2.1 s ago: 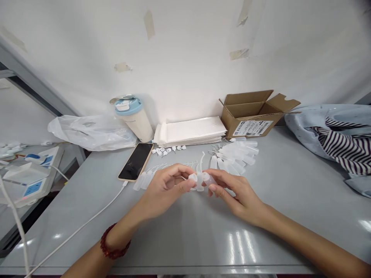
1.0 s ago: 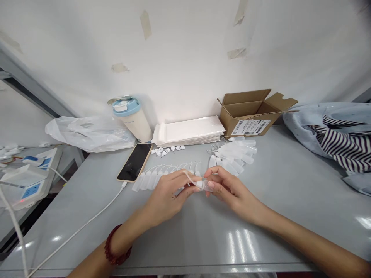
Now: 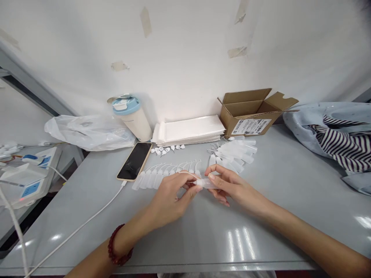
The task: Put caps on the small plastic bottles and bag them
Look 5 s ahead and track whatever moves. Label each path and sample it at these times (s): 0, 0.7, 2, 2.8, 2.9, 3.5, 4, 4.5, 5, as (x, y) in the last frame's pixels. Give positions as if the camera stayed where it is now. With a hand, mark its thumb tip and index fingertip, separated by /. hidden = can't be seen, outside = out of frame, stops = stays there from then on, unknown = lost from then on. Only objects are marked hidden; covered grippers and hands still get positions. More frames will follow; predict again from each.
small translucent plastic bottle: (208, 183) (209, 176) (207, 184) (245, 133) (244, 136) hidden hidden hidden hidden
small translucent plastic bottle: (198, 173) (198, 173) (198, 173) (198, 173) (198, 173) (198, 173) (200, 178) (211, 174) (211, 176)
small white bottle cap: (198, 182) (198, 178) (198, 184) (238, 130) (237, 133) hidden hidden hidden hidden
left hand: (197, 187)/(199, 184) (198, 181)/(201, 184) (200, 191)/(197, 193) (163, 155)/(167, 154) (164, 155)/(168, 154) (171, 155)/(172, 156) (172, 155)/(177, 153) (171, 150)/(177, 153) (181, 160)/(180, 160)
right hand: (208, 175)/(208, 180) (211, 177)/(204, 175) (208, 180)/(205, 188) (247, 136)/(245, 133) (247, 138)/(244, 135) (227, 157)/(220, 154) (202, 184)/(198, 186) (209, 177)/(212, 175) (209, 177)/(216, 182)

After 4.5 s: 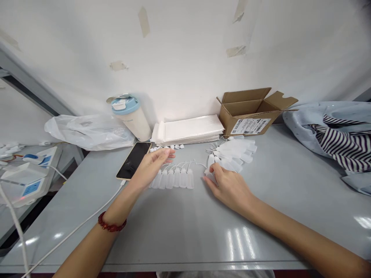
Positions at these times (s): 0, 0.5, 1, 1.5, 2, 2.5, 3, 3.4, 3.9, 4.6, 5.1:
small translucent plastic bottle: (209, 174) (209, 175) (200, 177) (202, 181) (204, 182) (206, 180) (203, 179) (205, 183) (203, 184) (204, 182) (239, 137)
small white bottle cap: hidden (179, 162) (192, 175) (195, 178) (196, 181) (196, 180) (195, 178) (196, 183) (196, 183) (197, 182) (233, 136)
left hand: (170, 149)/(176, 152) (179, 160)/(179, 160) (194, 176)/(196, 174) (196, 179)/(198, 180) (197, 182)/(199, 183) (196, 176)/(193, 191) (198, 178)/(198, 188) (200, 184)/(190, 201) (198, 177)/(195, 202) (200, 187)/(194, 189) (154, 151)/(160, 148)
right hand: (208, 176)/(210, 175) (208, 177)/(215, 182) (203, 185)/(203, 178) (204, 186)/(201, 179) (205, 185)/(202, 181) (204, 184)/(201, 176) (207, 183)/(202, 176) (209, 182)/(202, 183) (208, 189)/(200, 182) (204, 177)/(216, 191) (244, 137)/(240, 131)

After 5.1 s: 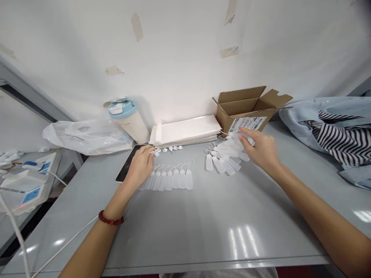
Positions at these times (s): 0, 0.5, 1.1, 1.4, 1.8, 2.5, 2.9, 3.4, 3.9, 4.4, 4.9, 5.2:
small translucent plastic bottle: (189, 180) (188, 181) (194, 176) (198, 177) (200, 175) (205, 175) (204, 180) (203, 182) (203, 183) (204, 180) (205, 179) (204, 182)
small white bottle cap: hidden (162, 160) (172, 160) (175, 162) (177, 164) (189, 175) (192, 179) (194, 181) (195, 182) (192, 178) (194, 179) (193, 182)
left hand: (153, 153)/(158, 150) (163, 160)/(166, 158) (172, 162)/(174, 159) (176, 164)/(178, 162) (179, 166)/(180, 162) (191, 177)/(192, 174) (194, 178)/(195, 181) (196, 181)/(198, 182) (196, 183)/(199, 184) (192, 174)/(188, 193) (198, 183)/(199, 183) (195, 177)/(194, 199)
right hand: (241, 136)/(237, 130) (198, 191)/(188, 183) (196, 192)/(190, 190) (199, 183)/(196, 182) (201, 180)/(199, 176) (203, 177)/(198, 175) (203, 182)/(195, 177) (201, 179)/(197, 178) (203, 179)/(199, 176) (202, 186)/(199, 177) (205, 181)/(199, 178) (206, 184)/(197, 179)

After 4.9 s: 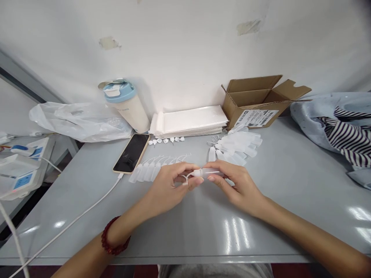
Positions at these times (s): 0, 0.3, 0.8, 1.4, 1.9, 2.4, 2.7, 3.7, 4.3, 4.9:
small translucent plastic bottle: (208, 173) (206, 176) (208, 175) (208, 176) (208, 177) (206, 173) (222, 149) hidden hidden hidden
small translucent plastic bottle: (184, 173) (184, 173) (184, 173) (184, 173) (184, 173) (184, 173) (184, 173) (184, 174) (186, 168) (198, 172)
small white bottle cap: (197, 173) (196, 176) (198, 176) (198, 177) (199, 177) (199, 172) (215, 145) hidden hidden hidden
left hand: (202, 177)/(202, 177) (199, 171)/(197, 193) (203, 179)/(198, 186) (202, 184)/(195, 188) (200, 177)/(192, 196) (198, 178)/(193, 177) (182, 162)/(183, 154) (181, 140)/(180, 144) (179, 152)/(177, 151) (181, 158)/(179, 156)
right hand: (210, 175)/(202, 172) (211, 179)/(201, 173) (208, 174)/(201, 176) (208, 175)/(202, 181) (207, 177)/(199, 180) (208, 169)/(211, 182) (223, 152)/(221, 149) (184, 164)/(192, 171) (184, 169)/(188, 161) (200, 177)/(198, 173)

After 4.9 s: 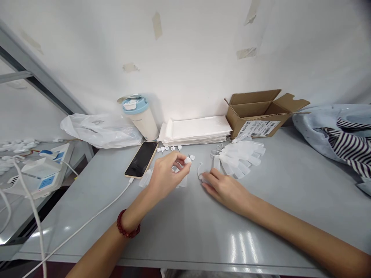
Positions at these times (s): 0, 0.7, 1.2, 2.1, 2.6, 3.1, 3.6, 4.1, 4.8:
small translucent plastic bottle: (203, 178) (217, 179) (217, 182) (219, 185) (216, 184) (216, 184) (216, 183) (217, 180) (216, 179)
small white bottle cap: (188, 161) (204, 174) (207, 182) (210, 185) (210, 184) (210, 184) (208, 184) (207, 180) (206, 179)
left hand: (188, 164)/(187, 162) (205, 177)/(206, 176) (210, 182)/(210, 189) (210, 187)/(212, 189) (213, 185)/(211, 196) (212, 185)/(210, 195) (213, 186)/(210, 190) (210, 180)/(205, 198) (209, 181)/(204, 197)
right hand: (206, 184)/(204, 180) (216, 172)/(212, 186) (211, 182)/(208, 190) (212, 181)/(222, 193) (212, 182)/(217, 195) (212, 182)/(216, 196) (213, 180)/(217, 194) (216, 185)/(210, 180) (215, 181)/(211, 189)

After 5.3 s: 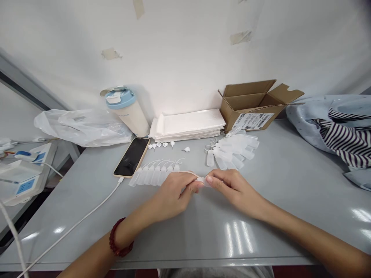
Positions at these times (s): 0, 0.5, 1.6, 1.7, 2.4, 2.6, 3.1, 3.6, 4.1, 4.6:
small translucent plastic bottle: (206, 180) (212, 182) (230, 135) hidden hidden hidden hidden hidden hidden hidden
small translucent plastic bottle: (176, 168) (176, 168) (176, 168) (176, 168) (178, 172) (185, 173) (205, 184) (205, 180) (207, 182) (205, 183)
small white bottle cap: (187, 149) (187, 149) (186, 145) (187, 146) (170, 156) (173, 161) (188, 172) (195, 178) (198, 180) (198, 181)
left hand: (200, 181)/(196, 197) (201, 184)/(198, 189) (187, 148)/(183, 153) (188, 147)/(186, 153) (174, 158)/(170, 157) (179, 162)/(175, 162) (194, 173)/(195, 172) (199, 179)/(199, 185) (201, 183)/(203, 184) (203, 183)/(206, 186)
right hand: (206, 178)/(216, 195) (207, 171)/(215, 190) (230, 143)/(225, 140) (214, 153)/(212, 153) (181, 173)/(190, 179) (189, 174)/(198, 180) (207, 181)/(205, 188) (205, 179)/(202, 188) (203, 175)/(205, 188) (203, 176)/(215, 189)

